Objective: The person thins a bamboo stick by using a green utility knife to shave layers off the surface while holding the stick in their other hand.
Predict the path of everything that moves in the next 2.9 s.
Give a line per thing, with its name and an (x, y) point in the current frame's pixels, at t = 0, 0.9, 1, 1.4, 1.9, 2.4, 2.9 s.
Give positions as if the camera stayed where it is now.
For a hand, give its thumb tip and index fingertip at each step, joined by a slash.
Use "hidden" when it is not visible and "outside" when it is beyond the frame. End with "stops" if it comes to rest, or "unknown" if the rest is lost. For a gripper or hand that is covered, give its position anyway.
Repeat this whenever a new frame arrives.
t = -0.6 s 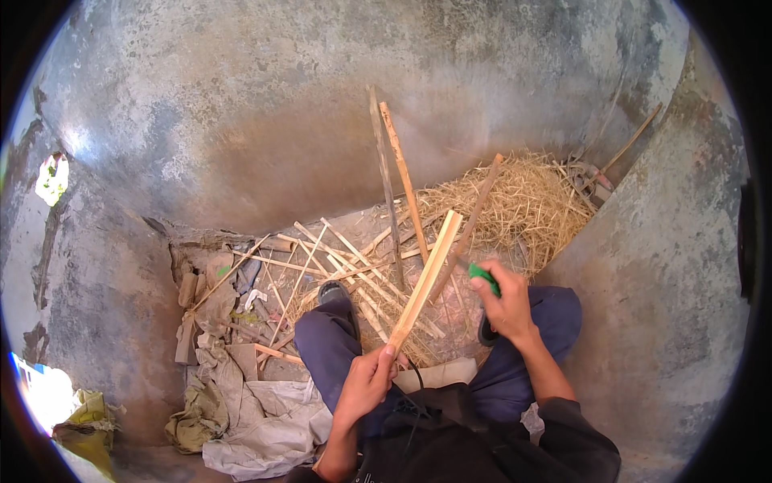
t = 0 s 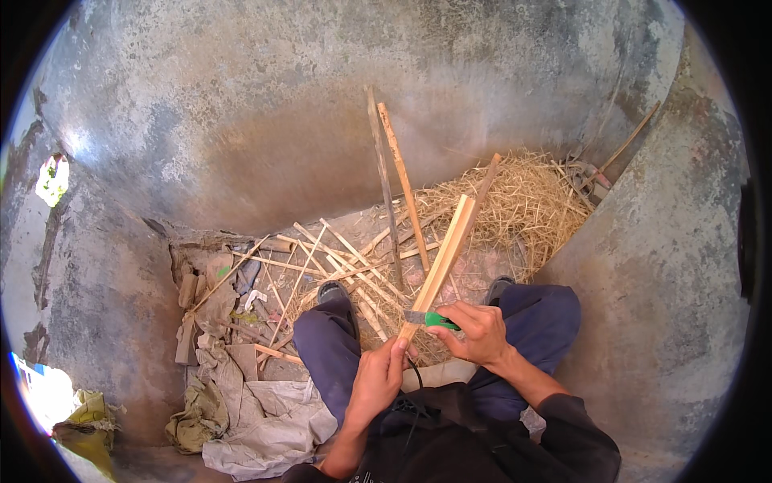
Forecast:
split bamboo stick: (416, 316) (417, 333) (416, 333) (399, 333) (404, 344) (399, 340) (408, 332)
green utility knife: (435, 320) (474, 258) (479, 247) (499, 247) (492, 261) (497, 271) (437, 329)
left hand: (400, 338)/(412, 352) (401, 354)/(409, 370) (400, 359)/(407, 376) (383, 356)/(395, 374) (392, 355)/(399, 372) (402, 348)/(395, 346) (413, 340)/(404, 336)
right hand: (430, 329)/(439, 314) (468, 264)/(476, 255) (483, 248)/(490, 243) (489, 249)/(489, 244) (470, 260)/(464, 270) (477, 270)/(475, 265) (429, 339)/(435, 321)

